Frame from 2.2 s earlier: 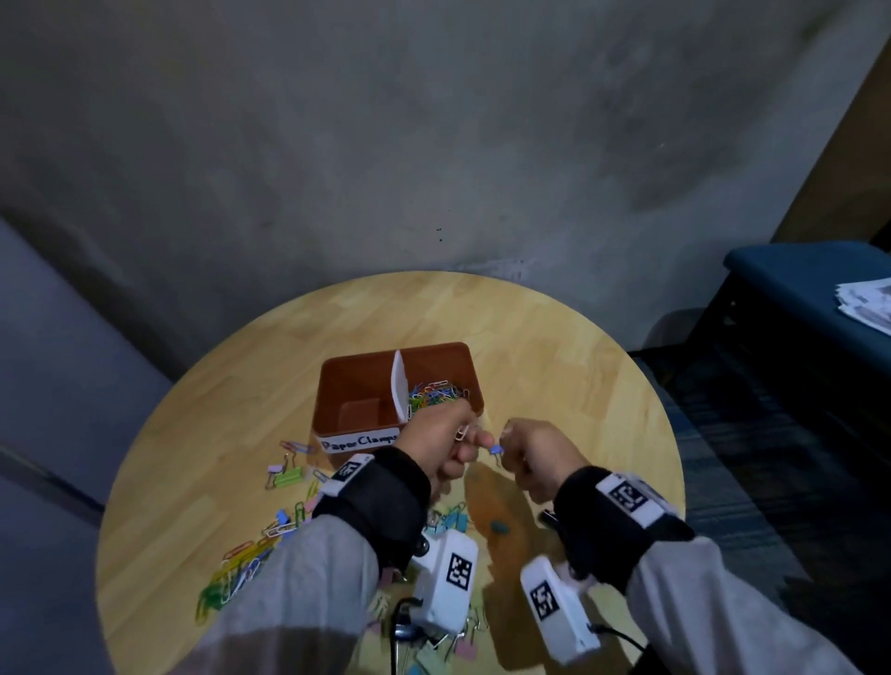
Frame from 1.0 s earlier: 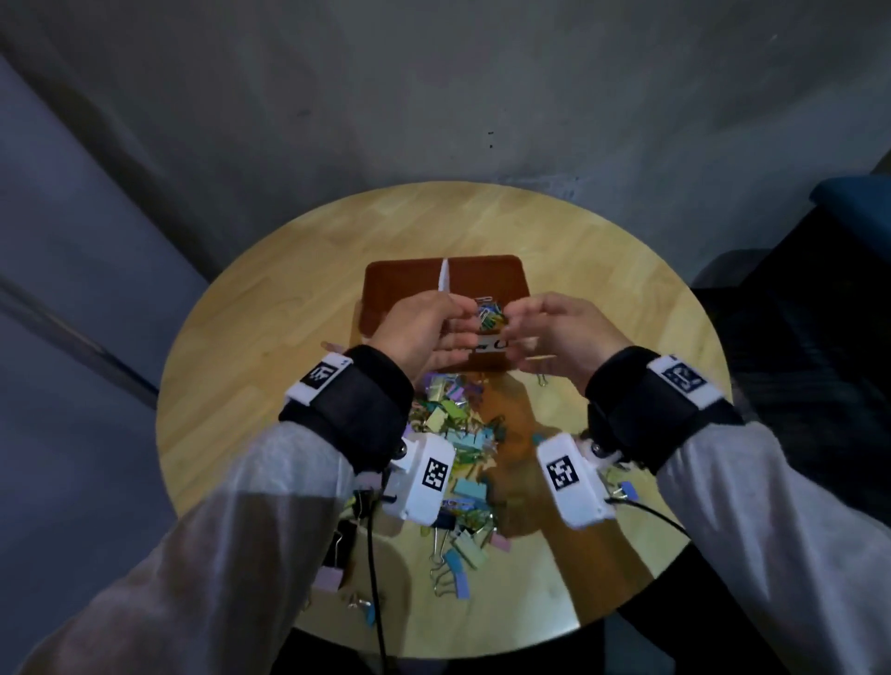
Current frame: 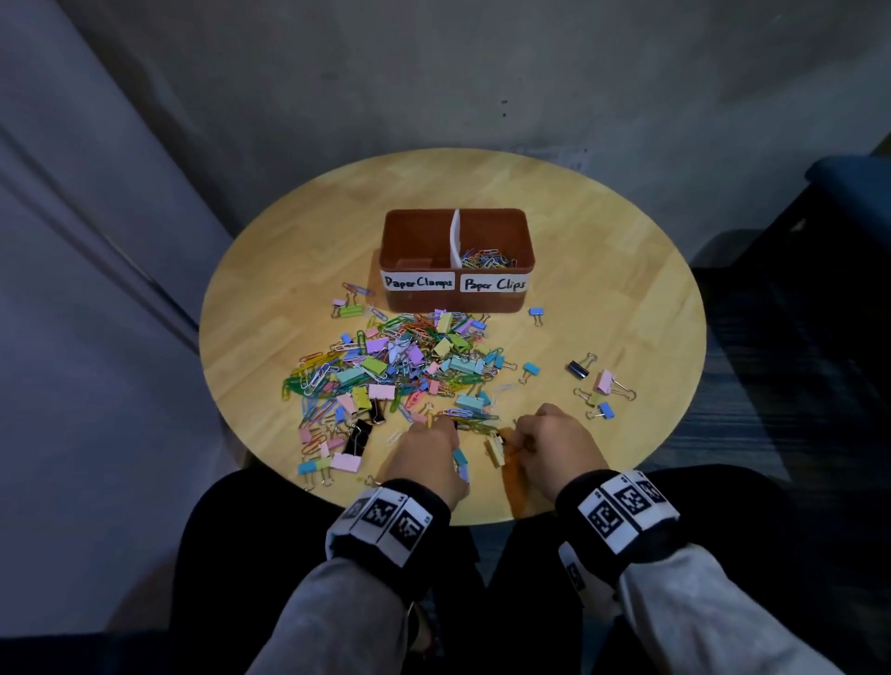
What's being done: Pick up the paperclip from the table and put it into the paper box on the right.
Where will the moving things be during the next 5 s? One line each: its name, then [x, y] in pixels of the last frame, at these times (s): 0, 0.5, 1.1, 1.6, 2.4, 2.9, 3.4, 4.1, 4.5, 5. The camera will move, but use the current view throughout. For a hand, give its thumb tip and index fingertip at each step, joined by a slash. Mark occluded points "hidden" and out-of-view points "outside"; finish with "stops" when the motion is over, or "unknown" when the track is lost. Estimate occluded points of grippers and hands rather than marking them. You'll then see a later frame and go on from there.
left hand: [466, 488]/[453, 447] [511, 479]/[493, 455] [525, 468]/[516, 449] [529, 451]/[531, 453] [537, 444]/[535, 445] [520, 404]/[540, 399] [507, 390]/[517, 388] [422, 401]/[432, 423] [446, 420]/[443, 418] [451, 421]/[442, 413]
right hand: [525, 443]/[512, 446] [525, 449]/[518, 429] [560, 458]/[549, 441] [541, 469]/[548, 437] [552, 458]/[563, 423] [562, 461]/[567, 426] [564, 443]/[553, 433] [519, 447]/[503, 435] [489, 414]/[485, 399] [498, 403]/[488, 403]

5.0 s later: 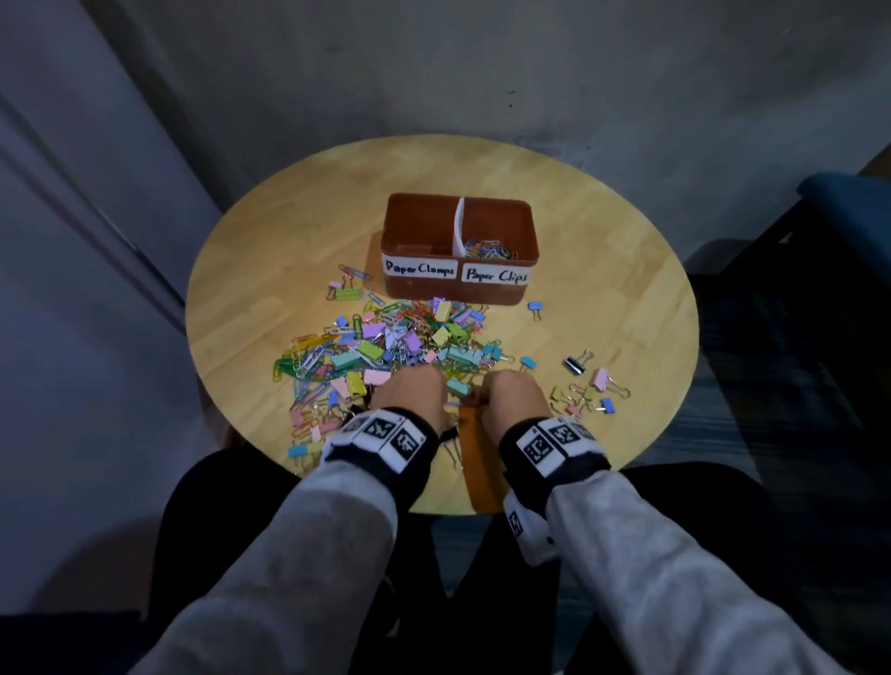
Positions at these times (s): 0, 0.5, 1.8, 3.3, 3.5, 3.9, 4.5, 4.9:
bunch of green and blue paperclips: hidden hidden [532, 398] [553, 406] [548, 404] [551, 394] [555, 379] [558, 367]
left hand: [447, 410]/[439, 401] [426, 409]/[432, 397] [447, 366]/[456, 375] [417, 340]/[416, 354] [414, 355]/[427, 358] [411, 423]/[408, 414] [427, 433]/[407, 424] [431, 366]/[429, 366]
right hand: [496, 394]/[485, 394] [501, 390]/[497, 390] [518, 379]/[493, 374] [534, 387]/[515, 371] [519, 371]/[516, 381] [501, 431]/[516, 416] [500, 411]/[505, 414] [553, 350]/[546, 355]

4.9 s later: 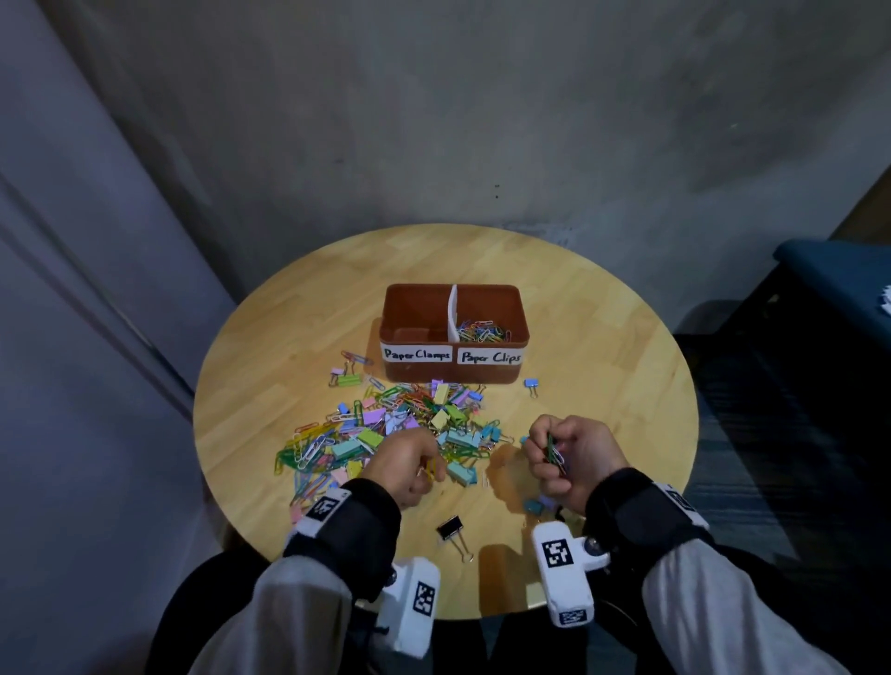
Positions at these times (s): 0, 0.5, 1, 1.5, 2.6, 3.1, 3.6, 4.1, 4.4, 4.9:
bunch of green and blue paperclips: [554, 454] [543, 378] hidden hidden hidden hidden hidden hidden hidden hidden
left hand: [429, 456]/[426, 458] [480, 462]/[488, 472] [476, 466]/[477, 470] [486, 481]/[477, 478] [490, 298]/[497, 309] [465, 369]/[475, 378] [456, 431]/[469, 425] [479, 426]/[485, 417] [524, 456]/[532, 442] [462, 424]/[479, 433]
right hand: [548, 436]/[542, 442] [538, 358]/[528, 367] [518, 318]/[504, 307] [528, 433]/[516, 435] [505, 448]/[503, 451] [517, 407]/[510, 413] [515, 429]/[509, 421] [559, 424]/[548, 426] [554, 415]/[542, 406] [528, 424]/[514, 416]

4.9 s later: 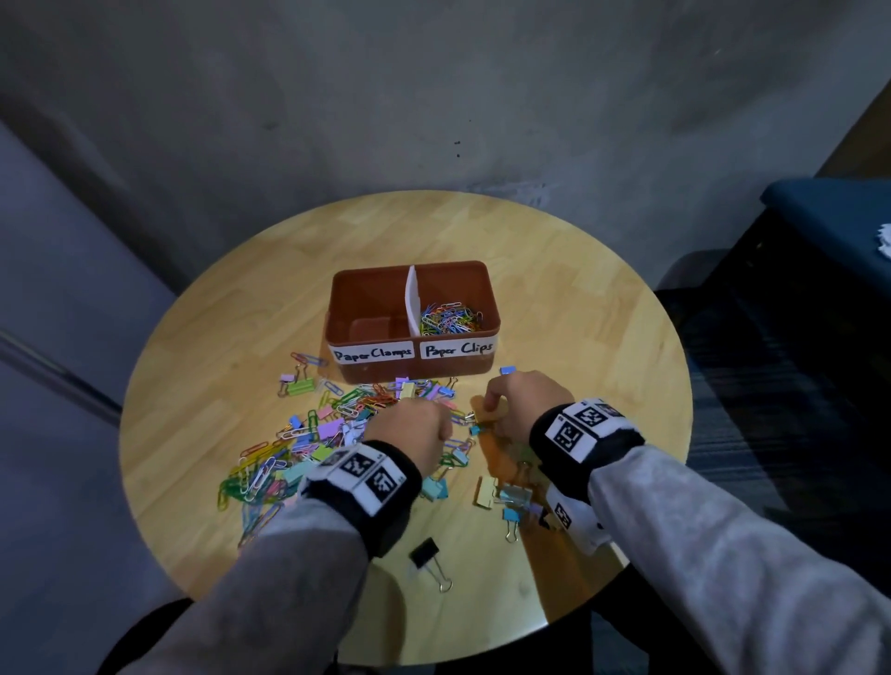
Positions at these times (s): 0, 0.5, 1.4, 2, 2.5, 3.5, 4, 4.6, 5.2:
left hand: [431, 429]/[451, 437] [440, 421]/[460, 428] [479, 392]/[489, 403] [428, 449]/[441, 439] [412, 418]/[422, 421] [374, 493]/[368, 484] [381, 425]/[373, 445] [381, 410]/[362, 422] [400, 493]/[376, 482]
right hand: [506, 421]/[490, 412] [509, 438]/[501, 427] [532, 396]/[537, 404] [512, 417]/[488, 402] [452, 457]/[459, 434] [474, 426]/[474, 439] [496, 404]/[499, 419] [481, 394]/[463, 417] [448, 455]/[461, 440]

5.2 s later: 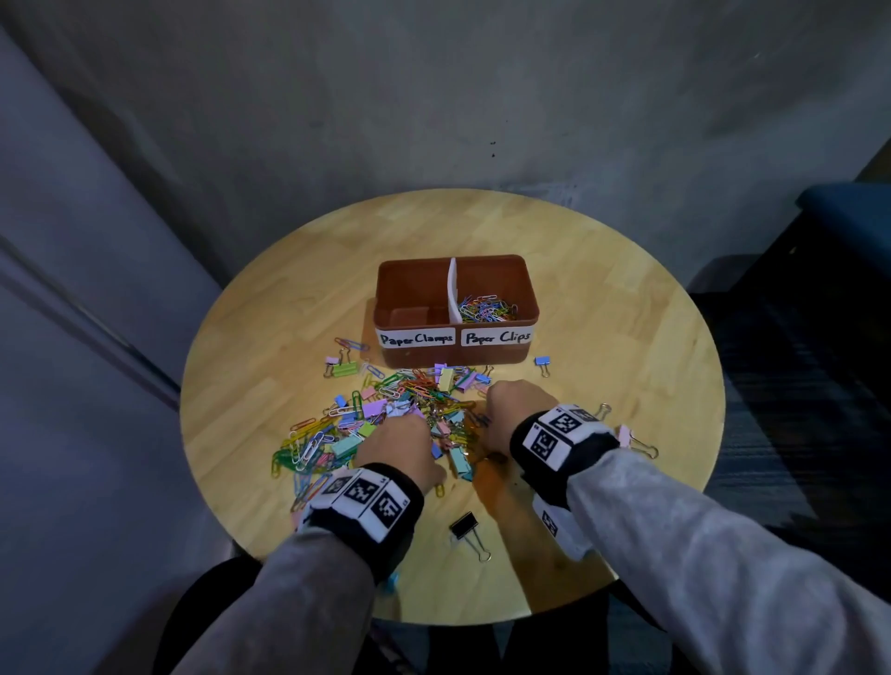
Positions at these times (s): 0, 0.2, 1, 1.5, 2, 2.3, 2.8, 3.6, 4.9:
bunch of blue and purple paperclips: hidden hidden hidden hidden hidden hidden [585, 405] [554, 317] hidden
left hand: [440, 471]/[419, 459] [430, 457]/[419, 456] [421, 450]/[419, 449] [436, 432]/[428, 445] [419, 413]/[434, 432] [453, 417]/[472, 432] [493, 433]/[490, 427] [479, 282]/[478, 286] [456, 415]/[467, 410]
right hand: [486, 437]/[499, 423] [484, 424]/[488, 415] [477, 420]/[479, 407] [511, 413]/[513, 421] [535, 410]/[537, 412] [563, 424]/[559, 430] [582, 405]/[584, 411] [539, 304]/[536, 313] [516, 419]/[506, 415]

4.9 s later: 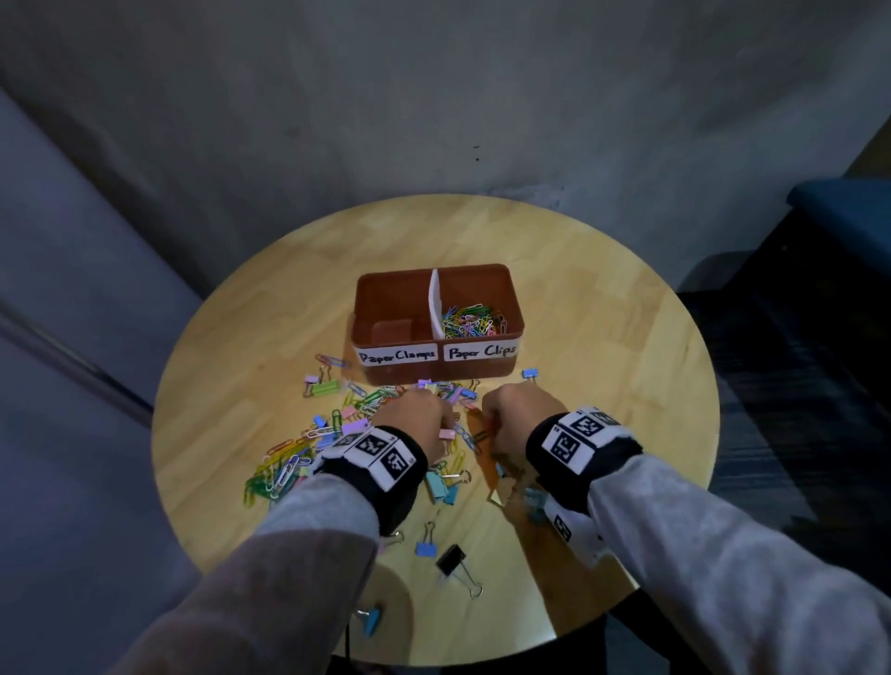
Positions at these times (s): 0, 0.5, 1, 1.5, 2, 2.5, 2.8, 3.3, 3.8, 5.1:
left hand: [440, 434]/[452, 428] [418, 427]/[422, 426] [457, 438]/[442, 426] [430, 403]/[438, 427] [460, 447]/[440, 434] [443, 444]/[439, 439] [440, 401]/[431, 426] [436, 387]/[459, 403] [433, 386]/[451, 379] [462, 435]/[450, 428]
right hand: [503, 437]/[492, 434] [511, 429]/[505, 427] [485, 416]/[484, 411] [506, 411]/[492, 415] [471, 415]/[486, 406] [475, 414]/[477, 410] [481, 421]/[485, 422] [480, 441]/[484, 437] [527, 400]/[528, 375] [518, 452]/[515, 442]

